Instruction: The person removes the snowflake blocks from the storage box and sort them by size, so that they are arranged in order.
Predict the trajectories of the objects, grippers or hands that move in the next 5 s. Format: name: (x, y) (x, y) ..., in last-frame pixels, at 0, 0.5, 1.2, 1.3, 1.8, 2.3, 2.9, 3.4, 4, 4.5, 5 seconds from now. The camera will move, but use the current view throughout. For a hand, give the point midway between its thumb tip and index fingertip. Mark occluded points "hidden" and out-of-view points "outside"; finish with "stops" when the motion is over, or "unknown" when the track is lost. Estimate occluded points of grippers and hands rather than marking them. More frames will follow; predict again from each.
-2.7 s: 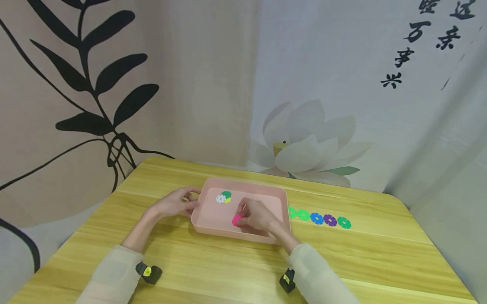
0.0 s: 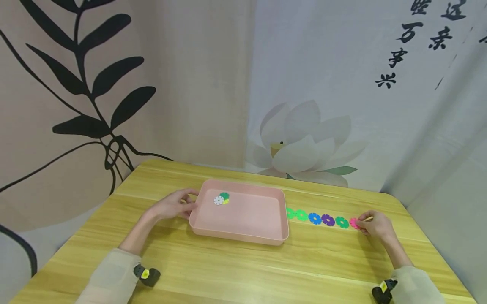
white snowflake block: (218, 200) (218, 200) (218, 200) (218, 200) (218, 200) (218, 200) (218, 200) (218, 202) (222, 205) (242, 202) (275, 199)
right hand: (354, 222) (353, 219) (319, 203) (313, 202) (278, 197) (243, 202) (219, 200) (215, 202) (221, 202) (240, 201) (272, 198)

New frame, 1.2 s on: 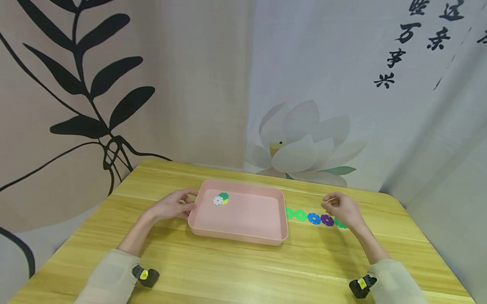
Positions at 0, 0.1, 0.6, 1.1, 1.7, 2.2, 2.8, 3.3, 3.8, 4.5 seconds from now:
white snowflake block: (218, 200) (218, 200) (218, 200) (218, 200) (218, 200) (217, 202) (221, 205) (241, 202) (274, 199) (331, 206)
right hand: (318, 203) (312, 202) (278, 197) (242, 202) (218, 201) (214, 203) (220, 203) (239, 201) (272, 198) (329, 204)

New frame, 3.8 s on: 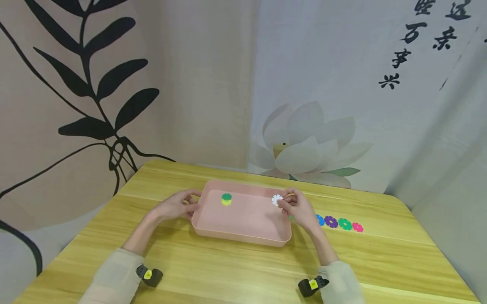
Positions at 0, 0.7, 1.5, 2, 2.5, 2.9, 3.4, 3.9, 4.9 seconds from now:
white snowflake block: (277, 200) (335, 207) (369, 224) (369, 228) stops
right hand: (275, 199) (333, 205) (368, 224) (368, 228) (367, 223) (347, 211) (310, 201) (267, 197) (223, 193)

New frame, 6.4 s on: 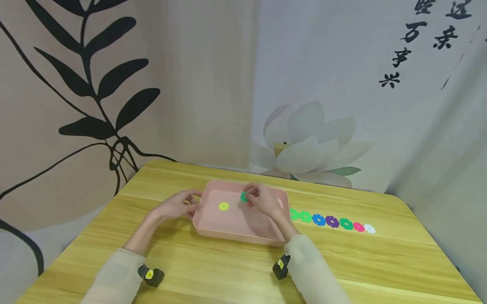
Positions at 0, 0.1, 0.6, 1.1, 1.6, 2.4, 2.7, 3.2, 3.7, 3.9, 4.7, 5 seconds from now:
dark green snowflake block: (245, 198) (251, 196) (281, 195) (325, 202) (362, 215) (383, 230) stops
right hand: (240, 193) (246, 193) (277, 191) (321, 200) (360, 214) (380, 230) (379, 229) (372, 220) (334, 206) (317, 202) (247, 199) (229, 202)

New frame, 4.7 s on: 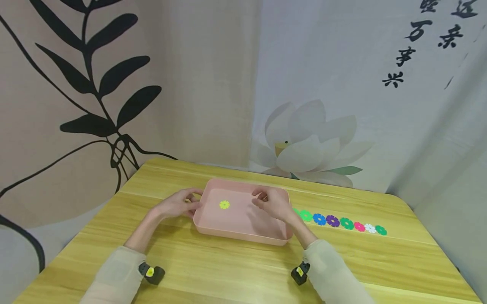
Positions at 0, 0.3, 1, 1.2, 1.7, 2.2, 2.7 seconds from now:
yellow snowflake block: (224, 204) (224, 204) (225, 205) (226, 204) (239, 200) (274, 195) (321, 196)
right hand: (248, 198) (229, 200) (221, 206) (223, 205) (236, 198) (270, 194) (315, 194)

